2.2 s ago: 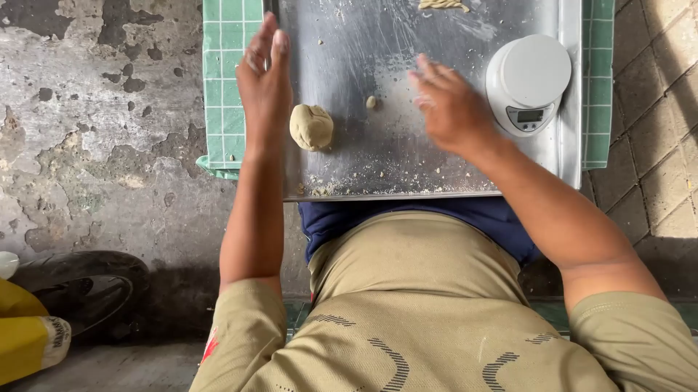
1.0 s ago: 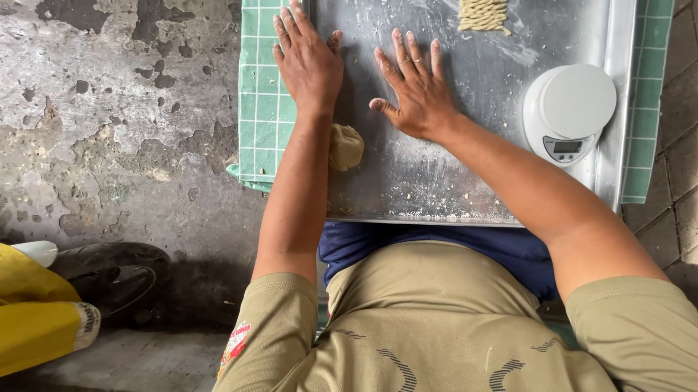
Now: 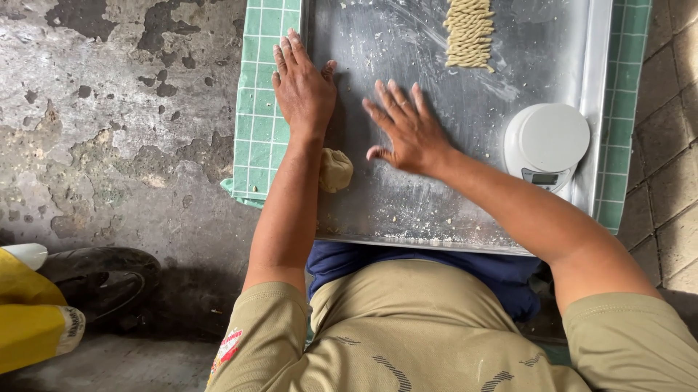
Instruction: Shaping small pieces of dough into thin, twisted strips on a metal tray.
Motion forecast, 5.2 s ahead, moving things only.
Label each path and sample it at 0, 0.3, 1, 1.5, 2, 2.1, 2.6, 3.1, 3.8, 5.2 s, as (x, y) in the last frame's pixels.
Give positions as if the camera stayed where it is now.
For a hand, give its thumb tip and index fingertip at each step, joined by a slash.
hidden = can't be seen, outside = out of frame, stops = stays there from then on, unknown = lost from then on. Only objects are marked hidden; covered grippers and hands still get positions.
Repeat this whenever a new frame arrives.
left hand: (332, 60)/(290, 33) (332, 60)/(290, 32) (335, 59)/(290, 38) (336, 62)/(292, 34) (339, 67)/(293, 41) (339, 69)/(294, 43) (330, 66)/(293, 39) (324, 77)/(290, 57) stops
right hand: (367, 155)/(365, 99) (379, 187)/(367, 134) (385, 201)/(362, 149) (377, 175)/(364, 118) (378, 168)/(371, 105) (378, 160)/(374, 91) (378, 156)/(391, 112) (378, 184)/(391, 125) (366, 166)/(380, 106) (361, 147)/(373, 91)

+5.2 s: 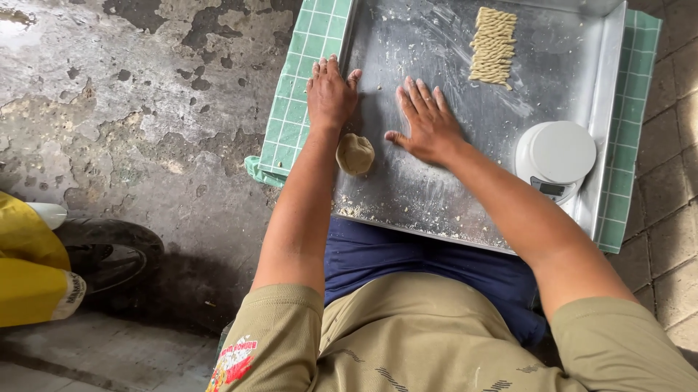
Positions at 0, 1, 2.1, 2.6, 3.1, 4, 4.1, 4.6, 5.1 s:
right hand: (385, 134)/(401, 87) (393, 173)/(406, 127) (384, 146)/(394, 105) (387, 110)/(392, 84) (382, 132)/(393, 96) (441, 127)/(438, 102) (448, 140)/(440, 115) (449, 164)/(450, 154) (388, 150)/(396, 106)

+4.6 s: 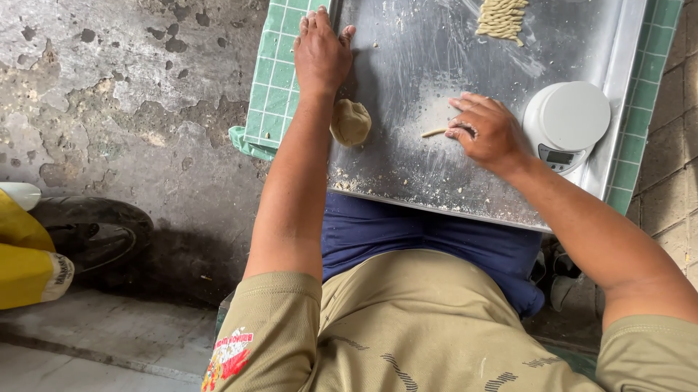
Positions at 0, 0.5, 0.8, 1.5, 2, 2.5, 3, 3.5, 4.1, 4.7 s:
small piece of dough: (444, 131) hidden hidden hidden hidden hidden (437, 101) (467, 118) (467, 119) (466, 101)
right hand: (449, 134)/(450, 123) (384, 120)/(392, 69) (388, 139)/(390, 80) (389, 149)/(393, 100) (384, 135)/(388, 82) (381, 112)/(392, 60) (398, 58)/(399, 17) (382, 129)/(388, 79) (382, 134)/(387, 84) (373, 83)/(387, 38)

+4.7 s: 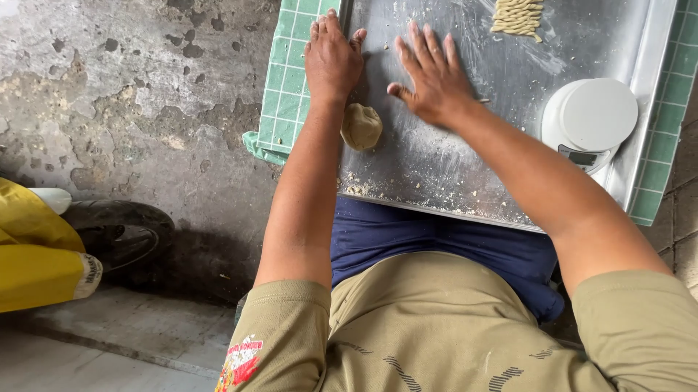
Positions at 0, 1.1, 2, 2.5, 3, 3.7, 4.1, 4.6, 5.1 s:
small piece of dough: (482, 100) (482, 100) (481, 98) (481, 96) (483, 111) (483, 104) (447, 90) (487, 112) (451, 117)
right hand: (386, 85)/(399, 38) (383, 88)/(396, 38) (388, 69)/(403, 20) (384, 93)/(401, 41) (393, 137)/(405, 82) (388, 117)/(403, 62) (393, 41)/outside (403, 130)/(415, 80) (431, 65)/(420, 45)

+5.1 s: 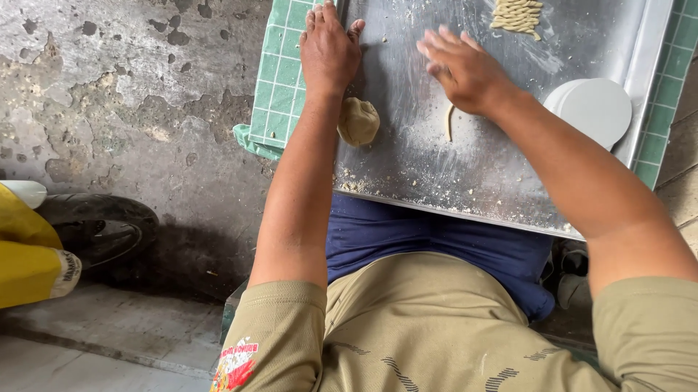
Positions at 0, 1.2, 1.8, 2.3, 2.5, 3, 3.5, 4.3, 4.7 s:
small piece of dough: (448, 118) (485, 91) (481, 91) (431, 98) (456, 88) (438, 120) (484, 80) (470, 101) (469, 90)
right hand: (430, 64)/(419, 43) (390, 103)/(402, 44) (385, 96)/(401, 41) (404, 50)/(407, 9) (443, 8)/(437, 5) (416, 118)/(428, 68) (381, 56)/(397, 9) (383, 126)/(392, 75) (376, 88)/(386, 42)

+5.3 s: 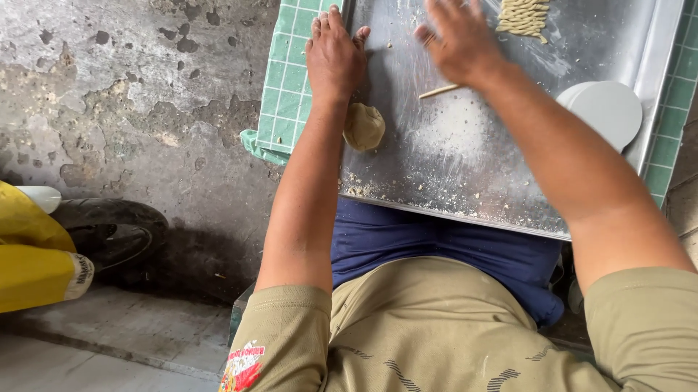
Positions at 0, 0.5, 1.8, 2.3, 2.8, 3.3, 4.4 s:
small piece of dough: (449, 88) (427, 94) (468, 81) (451, 131) (462, 131) (455, 143) (468, 151)
left hand: (364, 27)/(332, 7) (365, 27)/(331, 7) (363, 27)/(329, 7) (364, 20)/(333, 2) (450, 164)/(442, 123) (417, 137)/(424, 125) (459, 168)/(445, 134)
right hand: (415, 25)/outside (408, 60)/(416, 18) (382, 79)/(387, 35) (496, 64)/(454, 48) (473, 138)/(471, 108) (476, 143)/(476, 117) (467, 180)/(479, 144)

